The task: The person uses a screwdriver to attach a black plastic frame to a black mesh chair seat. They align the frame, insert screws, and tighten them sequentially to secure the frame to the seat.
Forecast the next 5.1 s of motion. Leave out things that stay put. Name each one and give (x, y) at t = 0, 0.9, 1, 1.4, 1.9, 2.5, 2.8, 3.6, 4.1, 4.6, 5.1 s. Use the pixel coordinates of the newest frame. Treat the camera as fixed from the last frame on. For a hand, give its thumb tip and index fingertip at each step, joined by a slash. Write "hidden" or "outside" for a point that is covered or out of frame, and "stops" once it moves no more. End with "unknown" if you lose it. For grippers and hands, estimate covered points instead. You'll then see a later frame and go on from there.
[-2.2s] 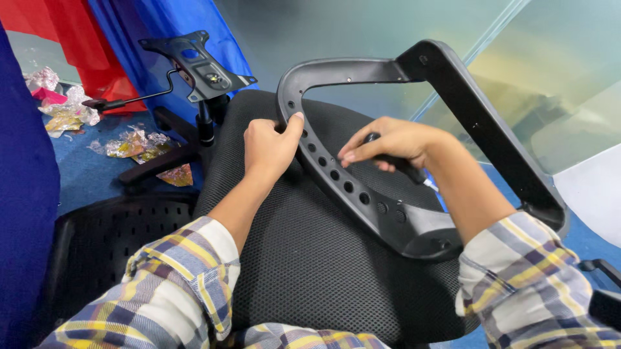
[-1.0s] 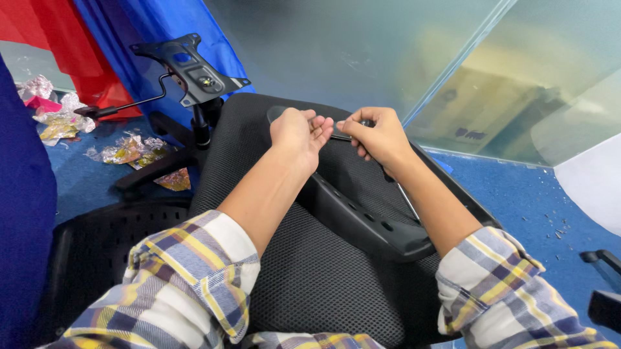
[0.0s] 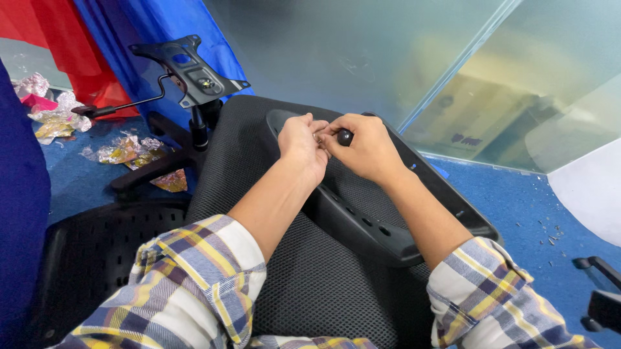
black plastic armrest frame: (351, 220) (351, 220) (351, 220) (350, 217) (341, 199) stops
black-handled screwdriver: (345, 138) (369, 135) (362, 143) (348, 151) (353, 151) (365, 166) (364, 166) (367, 172) stops
small metal screw: (319, 139) hidden hidden hidden hidden (319, 165) (318, 166) hidden hidden hidden hidden
left hand: (305, 116)/(324, 121) (293, 90)/(310, 89) (280, 90)/(293, 90) (292, 131)/(259, 141) (288, 115)/(269, 139) (287, 114)/(273, 135) (286, 115)/(273, 135) (287, 119)/(271, 141) (287, 118)/(272, 140) stops
right hand: (325, 139)/(330, 132) (338, 132)/(339, 127) (334, 151)/(334, 147) (324, 167)/(334, 157) (328, 170)/(341, 156) (328, 171)/(323, 164) (324, 169)/(322, 166) (328, 173)/(326, 171) (325, 172)/(325, 168) (327, 173)/(326, 170) (326, 172)/(334, 166)

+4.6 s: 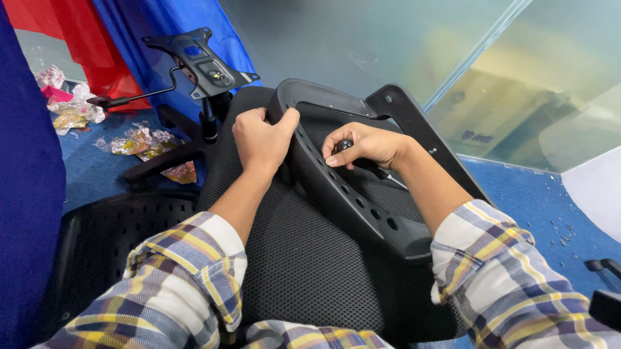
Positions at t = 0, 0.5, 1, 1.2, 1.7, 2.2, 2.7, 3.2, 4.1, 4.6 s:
black plastic armrest frame: (344, 193) (344, 193) (343, 193) (343, 192) (349, 181) (349, 180) (346, 181) (345, 180) (340, 174) (340, 176)
black-handled screwdriver: (371, 167) (370, 166) (368, 167) (369, 166) (378, 158) (380, 159) (380, 160) (400, 143) (433, 86) (426, 81)
left hand: (291, 111)/(280, 130) (290, 112)/(279, 131) (289, 110)/(278, 129) (290, 111)/(282, 127) (322, 116)/(303, 143) (333, 143)/(328, 145) (327, 146)/(329, 144) (327, 147)/(323, 146) (320, 139)/(316, 139) (322, 141)/(316, 142)
right hand: (331, 167)/(330, 164) (330, 165)/(338, 159) (329, 167)/(332, 163) (328, 164)/(339, 153) (341, 149)/(353, 132) (339, 150)/(343, 141) (336, 152)/(336, 146) (369, 108)/(376, 104) (426, 79)/(504, 58) (415, 75)/(496, 55)

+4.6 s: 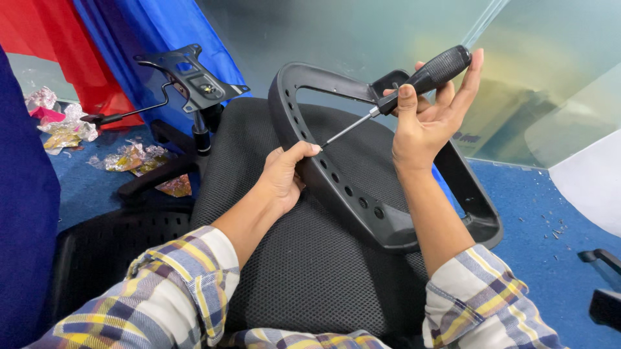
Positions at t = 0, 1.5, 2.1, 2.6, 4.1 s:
black plastic armrest frame: (334, 181) (334, 187) (333, 191) (333, 192) (339, 202)
black-handled screwdriver: (412, 87) (373, 75) (373, 74) (371, 78) (366, 81)
small metal screw: (321, 149) (323, 155) (322, 159) (321, 159) (325, 164)
left hand: (315, 148)/(310, 148) (314, 154)/(308, 155) (314, 160)/(304, 159) (313, 159)/(304, 160) (318, 159)/(318, 167)
right hand: (401, 82)/(477, 61) (407, 41)/(419, 25) (402, 40)/(405, 19) (397, 42)/(403, 25) (394, 38)/(388, 17)

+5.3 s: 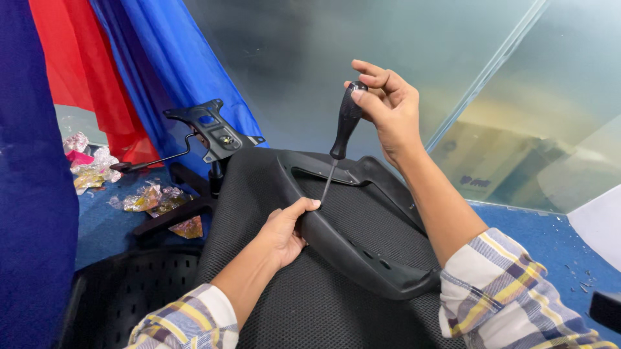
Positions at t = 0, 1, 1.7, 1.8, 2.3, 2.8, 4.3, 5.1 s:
black plastic armrest frame: (336, 244) (334, 245) (330, 232) (329, 231) (304, 214) (284, 210) (318, 201) (318, 215)
black-handled screwdriver: (345, 128) (342, 127) (351, 160) (358, 163) (370, 174) (353, 235) (362, 214) (343, 167)
left hand: (314, 202)/(314, 209) (313, 202)/(314, 210) (312, 198)/(306, 200) (310, 197)/(308, 199) (285, 179)/(289, 185) (264, 170)/(271, 177) (304, 184)/(284, 203) (315, 168)/(322, 167)
right hand: (359, 95)/(365, 86) (358, 96)/(360, 81) (346, 153)/(357, 122) (356, 150)/(371, 119) (346, 162)/(353, 151) (358, 272)/(352, 254) (341, 191)/(340, 192) (329, 176)/(342, 179)

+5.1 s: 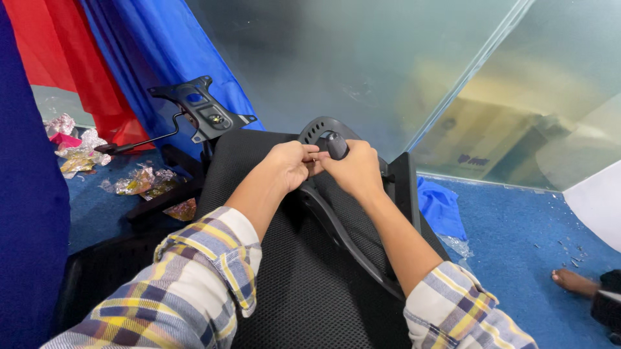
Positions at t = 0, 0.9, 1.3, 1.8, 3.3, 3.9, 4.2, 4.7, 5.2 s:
black plastic armrest frame: (312, 196) (312, 196) (312, 196) (308, 187) (309, 192) (311, 180) stops
black-handled screwdriver: (337, 147) (328, 151) (330, 149) (332, 151) (351, 191) stops
left hand: (308, 150)/(315, 150) (309, 150)/(317, 149) (307, 154)/(322, 148) (288, 151)/(266, 164) (295, 168)/(283, 184) (300, 160)/(297, 171) (307, 165)/(300, 177) (301, 167)/(294, 175) (300, 168)/(295, 176)
right hand: (323, 156)/(336, 159) (317, 161)/(322, 158) (316, 160)/(326, 151) (317, 169)/(323, 163) (321, 173)/(327, 164) (325, 169)/(337, 163) (328, 174)/(335, 170) (322, 172)/(330, 173) (322, 172)/(331, 174)

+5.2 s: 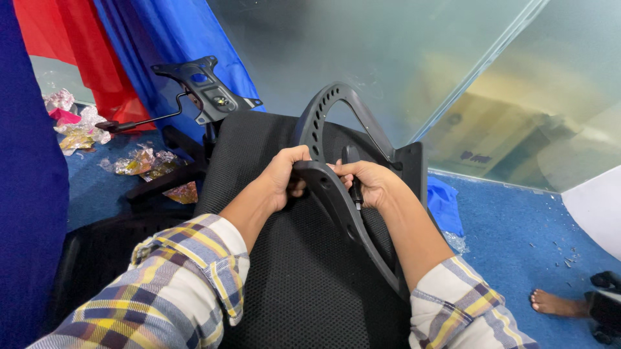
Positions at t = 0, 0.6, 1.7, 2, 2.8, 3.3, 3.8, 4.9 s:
black-handled screwdriver: (355, 184) (354, 184) (411, 137) (407, 134) (405, 133) (405, 134) (405, 133) (400, 129)
right hand: (331, 164)/(339, 166) (331, 161)/(340, 162) (453, 119)/(470, 112) (448, 114)/(465, 108) (443, 114)/(461, 108) (441, 114)/(459, 108) (447, 117)/(461, 106) (443, 108)/(455, 107)

